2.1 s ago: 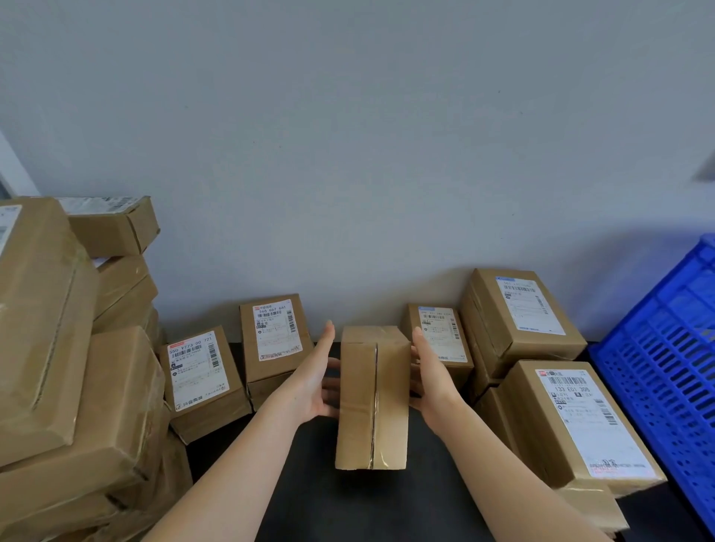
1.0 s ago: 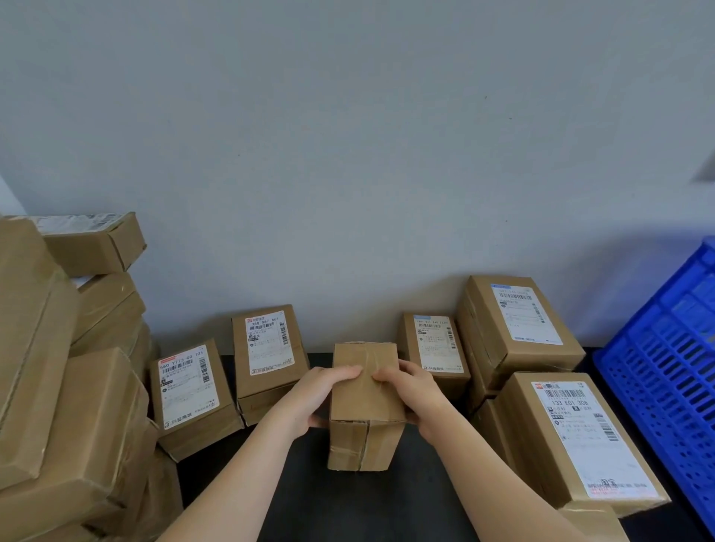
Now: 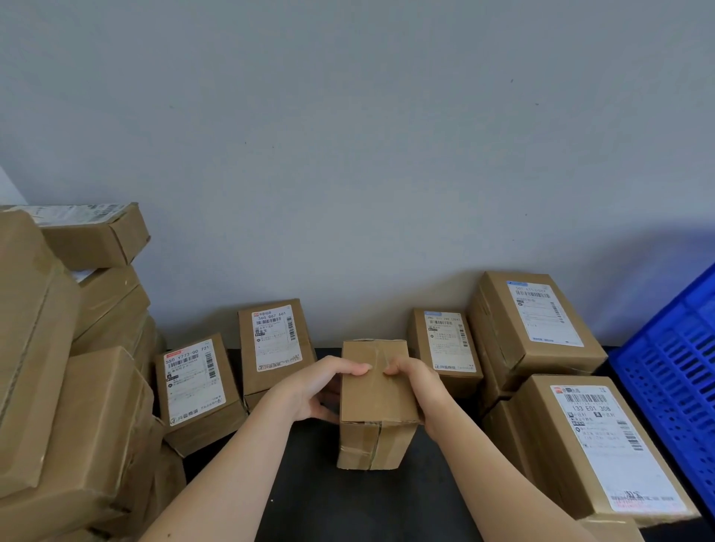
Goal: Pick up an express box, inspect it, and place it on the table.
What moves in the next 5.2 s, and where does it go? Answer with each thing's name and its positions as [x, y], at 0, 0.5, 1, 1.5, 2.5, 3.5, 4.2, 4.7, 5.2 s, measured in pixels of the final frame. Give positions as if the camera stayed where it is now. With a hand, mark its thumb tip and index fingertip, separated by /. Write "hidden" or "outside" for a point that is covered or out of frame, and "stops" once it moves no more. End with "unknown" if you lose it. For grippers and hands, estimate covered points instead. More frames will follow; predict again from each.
small cardboard box with blue-logo label: [378, 403] [375, 402] [378, 416] [373, 429] [376, 427] [374, 417] [370, 413] [371, 398] [370, 400]
left hand: [372, 370]/[357, 369] [345, 332]/[355, 374] [349, 342]/[351, 372] [365, 391]/[340, 383] [367, 393]/[343, 387] [345, 349]/[341, 373] [338, 331]/[348, 359] [355, 349]/[346, 364] [353, 354]/[342, 362]
right hand: [384, 370]/[393, 363] [388, 354]/[394, 360] [406, 331]/[391, 353] [385, 383]/[403, 378] [385, 400]/[400, 380] [398, 376]/[401, 377] [410, 341]/[403, 354] [387, 358]/[401, 353] [377, 369]/[393, 364]

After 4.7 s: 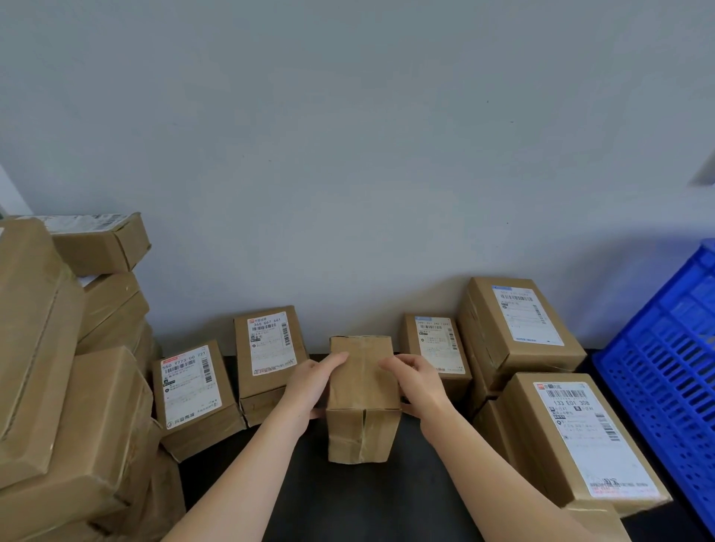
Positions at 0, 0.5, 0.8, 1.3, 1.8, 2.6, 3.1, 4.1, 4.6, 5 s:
small cardboard box with blue-logo label: [363, 398] [362, 399] [361, 399] [363, 399] [366, 402] [375, 403] [388, 349] [373, 341] [370, 342] [373, 350]
left hand: [348, 351]/[339, 366] [346, 355]/[335, 364] [330, 349]/[336, 379] [324, 353]/[336, 379] [317, 388]/[333, 371] [348, 376]/[336, 359] [338, 342]/[329, 349] [367, 348]/[355, 324] [364, 350]/[350, 323] [360, 354]/[342, 309]
right hand: [378, 359]/[392, 354] [369, 370]/[384, 366] [367, 361]/[390, 350] [371, 364]/[403, 329] [342, 382]/[376, 331] [399, 368]/[399, 350] [427, 338]/[427, 334] [380, 347]/[388, 328] [377, 351]/[386, 328] [386, 366]/[388, 324]

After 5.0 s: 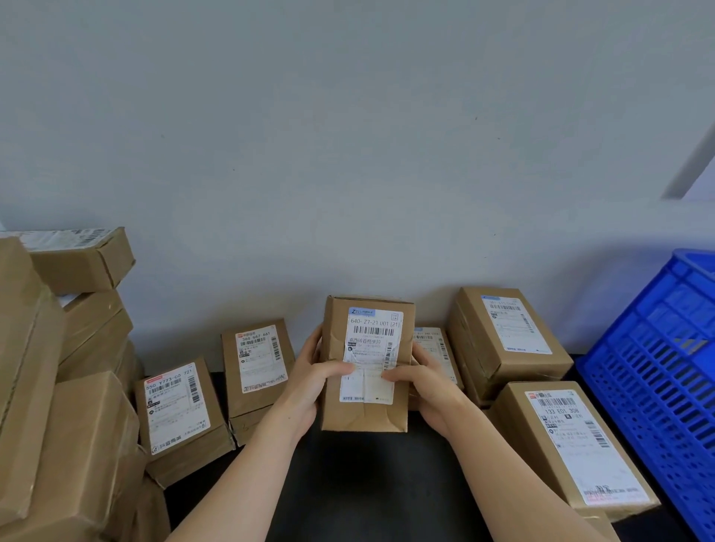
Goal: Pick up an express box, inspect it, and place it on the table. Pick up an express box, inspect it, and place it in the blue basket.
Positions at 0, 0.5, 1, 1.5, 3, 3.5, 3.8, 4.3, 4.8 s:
small cardboard box with blue-logo label: [368, 364] [375, 343] [502, 285] outside outside [697, 381] [714, 380] outside outside
left hand: [355, 369]/[335, 323] [357, 341]/[344, 314] [446, 273]/[414, 251] outside [676, 348]/[654, 348] [649, 374]/[633, 366] [662, 368]/[640, 348] outside outside
right hand: [381, 380]/[382, 337] [399, 348]/[397, 323] [506, 288]/[502, 279] outside outside outside/[682, 353] outside/[692, 355] outside outside

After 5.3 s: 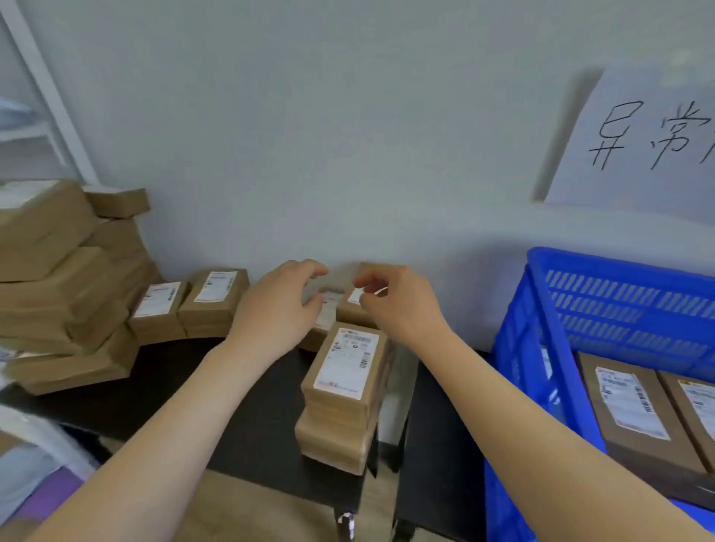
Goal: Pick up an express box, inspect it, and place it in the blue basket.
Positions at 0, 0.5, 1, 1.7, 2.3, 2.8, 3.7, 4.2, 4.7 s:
small cardboard box with red-logo label: [214, 301] [214, 301] [214, 301] [214, 301] [222, 305] [239, 311] [249, 368] stops
left hand: [321, 288]/[329, 259] [202, 340]/[210, 315] [192, 311]/[195, 292] [189, 297]/[188, 276] [199, 297]/[194, 280] [214, 294]/[202, 283] [225, 341]/[212, 337] [226, 344]/[221, 340] [226, 344]/[222, 340]
right hand: [366, 293]/[351, 281] [246, 335]/[234, 325] [215, 310]/[209, 301] [210, 296]/[229, 289] [213, 306]/[224, 310] [226, 323]/[256, 312] [234, 341]/[268, 341] [235, 345]/[260, 346] [235, 345]/[257, 346]

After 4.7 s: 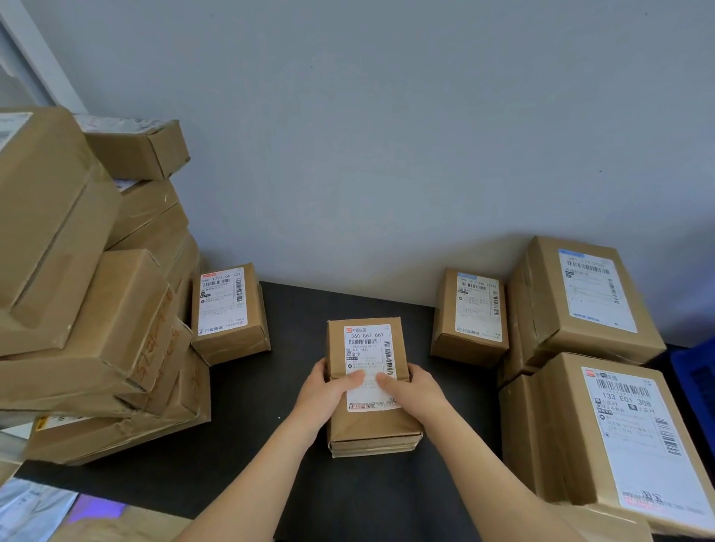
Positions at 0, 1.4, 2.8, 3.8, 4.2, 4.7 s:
small cardboard box with red-logo label: [372, 384] [359, 367] [361, 369] [364, 370] [355, 360] [357, 371]
left hand: [362, 372]/[340, 357] [355, 338]/[327, 323] [356, 339]/[341, 331] [314, 351]/[319, 340] [319, 338]/[296, 335] [345, 345]/[319, 328]
right hand: [376, 372]/[393, 362] [363, 341]/[378, 336] [359, 356]/[377, 344] [333, 361]/[380, 307] [343, 341]/[384, 301] [371, 352]/[391, 331]

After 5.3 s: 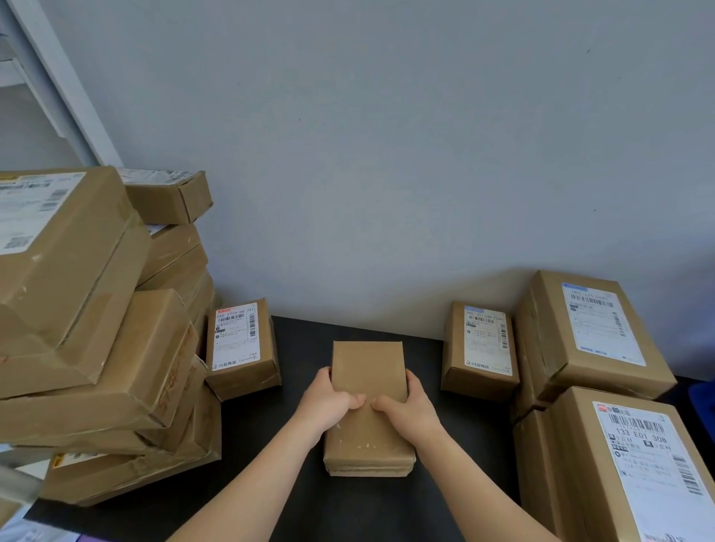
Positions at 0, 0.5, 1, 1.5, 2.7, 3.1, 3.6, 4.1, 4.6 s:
small cardboard box with red-logo label: [369, 407] [368, 407] [369, 407] [371, 396] [365, 393] stops
left hand: [367, 394]/[338, 369] [365, 393]/[337, 368] [365, 394]/[332, 368] [339, 352]/[340, 357] [363, 369]/[332, 339] [365, 371]/[341, 349] [363, 372]/[340, 351] stops
right hand: [371, 394]/[402, 365] [372, 393]/[403, 366] [372, 393]/[403, 365] [395, 382]/[413, 367] [369, 366]/[385, 359] [366, 377]/[383, 366] stops

